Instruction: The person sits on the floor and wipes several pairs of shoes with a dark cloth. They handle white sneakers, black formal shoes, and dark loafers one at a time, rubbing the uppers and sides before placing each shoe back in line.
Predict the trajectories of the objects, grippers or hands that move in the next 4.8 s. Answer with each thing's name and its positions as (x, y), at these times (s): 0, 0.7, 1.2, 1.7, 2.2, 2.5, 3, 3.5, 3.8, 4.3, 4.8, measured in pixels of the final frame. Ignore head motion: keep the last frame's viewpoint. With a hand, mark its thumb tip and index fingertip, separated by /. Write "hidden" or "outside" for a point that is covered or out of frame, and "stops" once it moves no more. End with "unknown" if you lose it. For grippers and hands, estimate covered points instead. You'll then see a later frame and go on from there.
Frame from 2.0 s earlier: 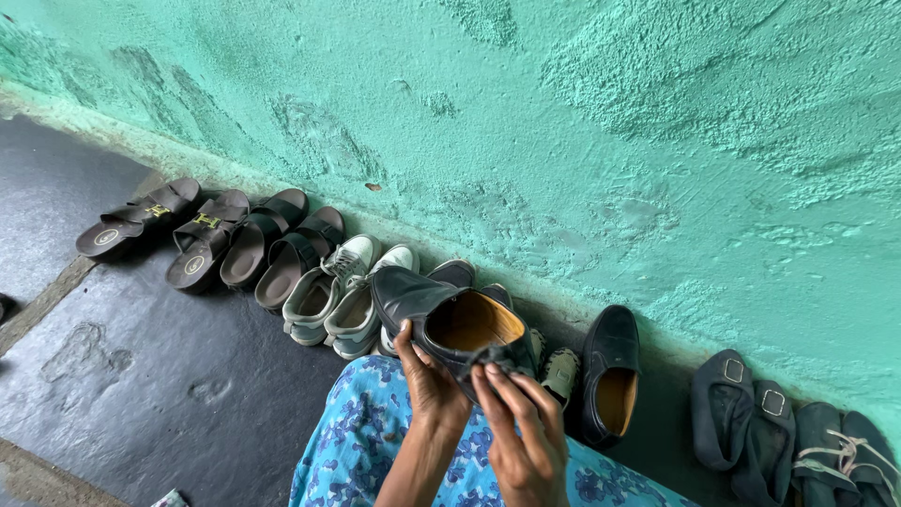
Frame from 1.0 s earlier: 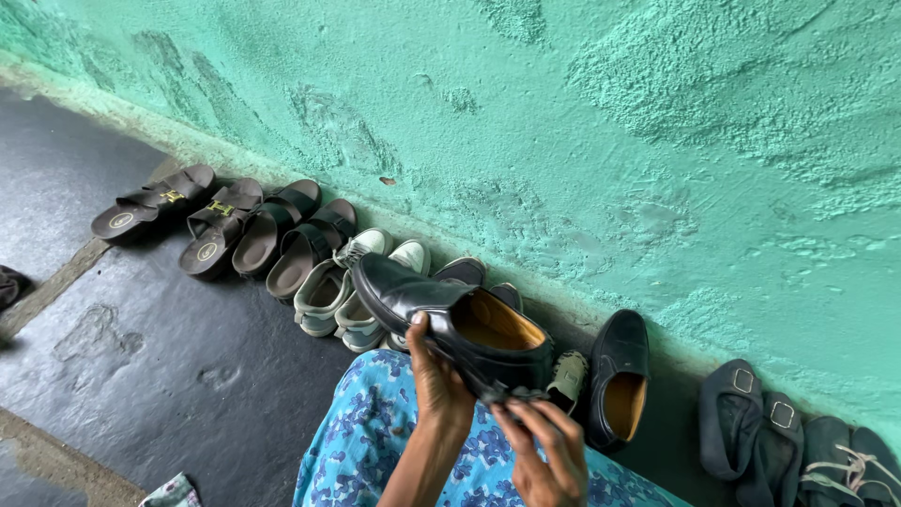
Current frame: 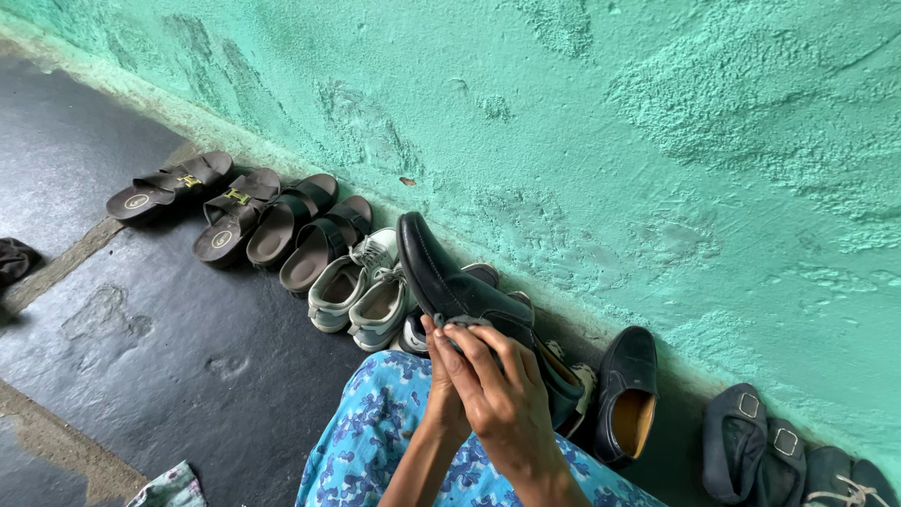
black leather slip-on shoe: (476, 313) (482, 331) (492, 336) (502, 326) (508, 343) (517, 365) (517, 366) (502, 365) (497, 360) (501, 363) (513, 348)
small dark cloth: (456, 324) (508, 403) (511, 355) (481, 358) (504, 389) (473, 344) (502, 291) (507, 373) (479, 408) (536, 325) (442, 364)
left hand: (422, 332)/(473, 340) (427, 325)/(487, 307) (445, 333)/(502, 315) (455, 336)/(502, 322) (460, 335)/(511, 326) (482, 377)/(508, 345) (455, 355)/(523, 361) (440, 337)/(508, 353) (433, 337)/(489, 336) (439, 338)/(501, 338) (450, 357)/(501, 357)
right hand: (457, 369)/(440, 331) (544, 415)/(517, 390) (538, 375)/(530, 346) (487, 391)/(488, 363) (535, 415)/(519, 391) (487, 354)/(466, 331) (513, 288)/(486, 264) (541, 379)/(509, 363) (516, 397)/(474, 392) (562, 353)/(548, 321) (480, 401)/(443, 371)

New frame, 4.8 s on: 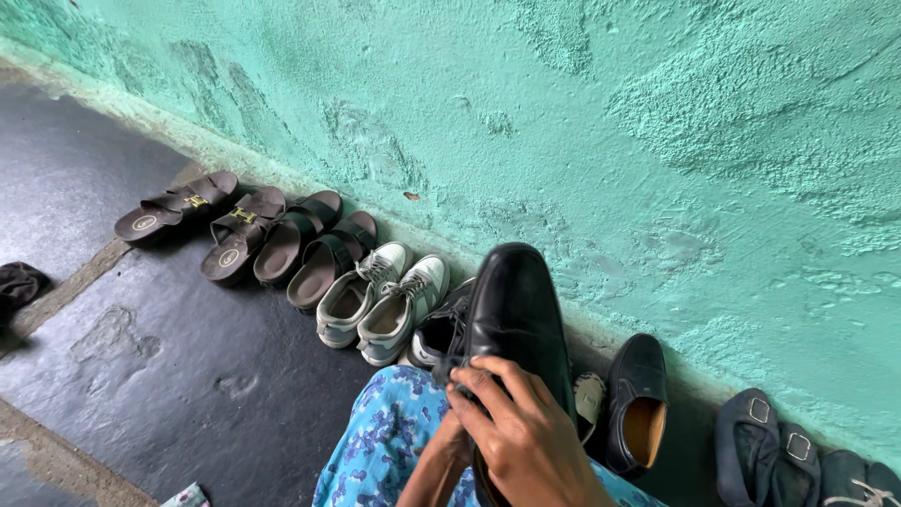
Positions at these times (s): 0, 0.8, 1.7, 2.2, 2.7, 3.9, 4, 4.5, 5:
black leather slip-on shoe: (518, 355) (546, 399) (537, 390) (553, 406) (552, 402) (486, 369) (494, 370) (467, 351) (473, 347)
small dark cloth: (450, 372) (573, 275) (581, 400) (542, 333) (529, 312) (527, 380) (535, 357) (583, 456) (464, 392)
left hand: (456, 365)/(506, 364) (489, 379)/(538, 395) (474, 358)/(536, 366) (502, 388)/(544, 393) (491, 378)/(543, 388) (433, 358)/(482, 343) (432, 354)/(480, 338) (401, 352)/(453, 326) (415, 363)/(454, 337)
right hand: (488, 407)/(451, 378) (592, 297)/(577, 272) (617, 432)/(591, 415) (588, 351)/(535, 324) (590, 341)/(535, 315) (570, 428)/(550, 398) (570, 385)/(555, 355) (587, 464)/(587, 446) (481, 450)/(466, 408)

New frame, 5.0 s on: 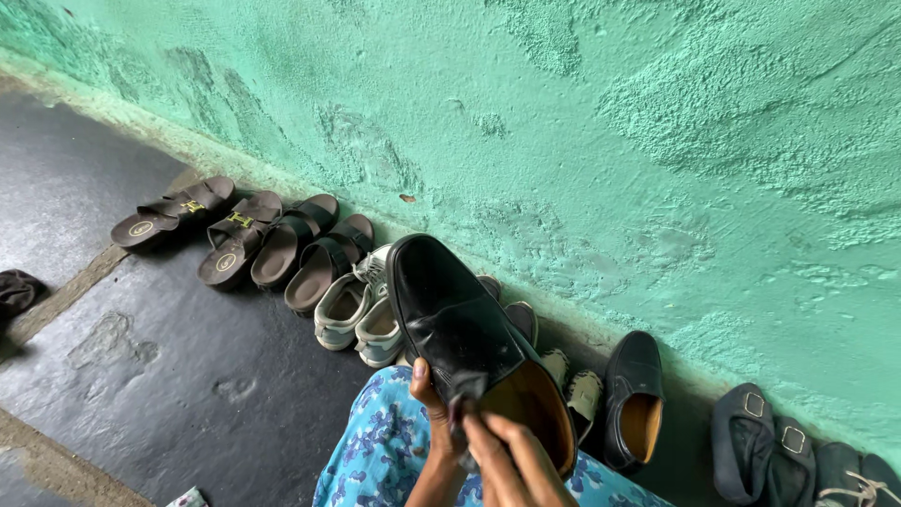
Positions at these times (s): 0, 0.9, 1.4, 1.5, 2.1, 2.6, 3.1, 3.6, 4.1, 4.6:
black leather slip-on shoe: (473, 355) (497, 373) (507, 379) (518, 391) (527, 385) (537, 384) (570, 373) (740, 424) (744, 425) (695, 421)
small dark cloth: (463, 399) (534, 423) (525, 367) (537, 347) (554, 366) (577, 357) (628, 494) outside hidden hidden
left hand: (416, 371)/(454, 345) (435, 374)/(489, 356) (457, 384)/(516, 375) (465, 389)/(516, 375) (471, 381)/(526, 376) (467, 370)/(525, 365) (485, 348)/(538, 338) (644, 406)/(671, 421) (640, 459)/(617, 437) (643, 476)/(621, 447)
right hand: (480, 457)/(466, 415) (558, 450)/(527, 425) (550, 400)/(509, 373) (563, 380)/(523, 346) (584, 415)/(543, 366) (601, 367)/(581, 337) (617, 505)/(631, 479) outside (747, 501)/(758, 502) (690, 475)/(704, 479)

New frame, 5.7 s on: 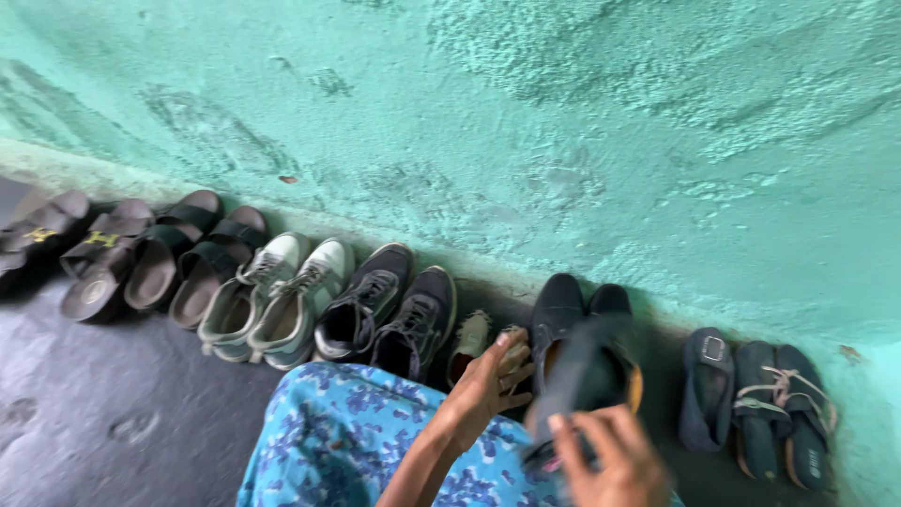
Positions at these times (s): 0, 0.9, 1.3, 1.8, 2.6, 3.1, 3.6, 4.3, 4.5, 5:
small dark cloth: (542, 456) (400, 424) (408, 365) (352, 364) (315, 346) (368, 358) (417, 359) (408, 302) (369, 376) (380, 381)
navy flat shoe with buckle: (580, 387) (431, 347) (436, 356) (449, 351) (445, 349) (451, 360) (426, 358) (440, 353) (446, 344) (457, 349)
left hand: (499, 339)/(521, 340) (367, 343)/(415, 341) (374, 357)/(412, 339) (375, 361)/(416, 344) (369, 361)/(408, 343) (375, 362)/(419, 349) (351, 362)/(381, 323) (383, 376)/(409, 326) (390, 375)/(417, 338) (395, 391)/(419, 376)
right hand: (556, 420)/(573, 419) (402, 442)/(390, 417) (406, 363)/(415, 349) (361, 372)/(354, 338) (339, 356)/(311, 322) (388, 361)/(368, 331) (396, 373)/(406, 342) (408, 309)/(408, 285) (388, 384)/(370, 360) (393, 399)/(383, 374)

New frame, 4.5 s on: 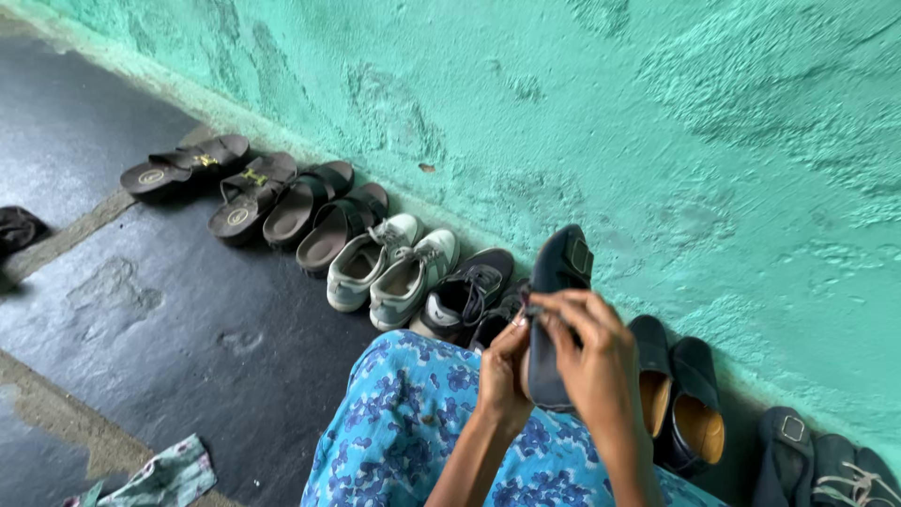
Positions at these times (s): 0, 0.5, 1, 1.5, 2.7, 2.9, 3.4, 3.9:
small dark cloth: (532, 306) (537, 313) (506, 359) (509, 391) (525, 370) (555, 336) (529, 353) (527, 347)
navy flat shoe with buckle: (558, 317) (557, 327) (535, 320) (516, 318) (500, 313) (511, 320) (517, 324) (503, 342)
left hand: (524, 320)/(545, 300) (507, 344)/(529, 338) (495, 334)/(514, 333) (478, 324)/(501, 316) (466, 325)/(500, 331) (476, 326)/(510, 333) (479, 333)/(507, 339) (456, 328)/(502, 333)
right hand: (547, 316)/(537, 292) (544, 332)/(544, 307) (519, 381)/(515, 359) (511, 411)/(504, 394) (519, 378)/(532, 367) (546, 346)/(554, 326) (530, 365)/(541, 347) (535, 356)/(541, 336)

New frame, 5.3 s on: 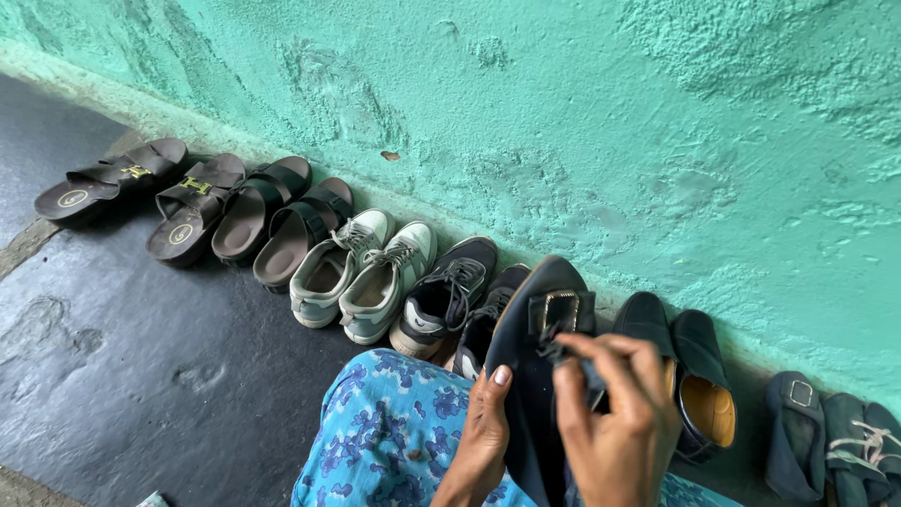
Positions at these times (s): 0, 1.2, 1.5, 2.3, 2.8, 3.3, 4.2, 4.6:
small dark cloth: (558, 345) (597, 291) (612, 292) (614, 288) (597, 293) (568, 318) (551, 328) (564, 392)
navy flat shoe with buckle: (542, 380) (551, 392) (550, 391) (543, 389) (536, 384) (522, 379) (500, 365) (511, 364)
left hand: (499, 369)/(512, 359) (512, 377)/(529, 356) (504, 376)/(522, 355) (482, 377)/(503, 374) (479, 369)/(516, 380) (475, 362)/(519, 366) (444, 353)/(495, 350) (442, 357)/(427, 328)
right hand: (573, 356)/(580, 327) (601, 322)/(578, 288) (626, 317)/(593, 282) (620, 311)/(567, 287) (609, 323)/(583, 288) (579, 356)/(566, 317) (571, 350)/(568, 326) (530, 388)/(553, 381)

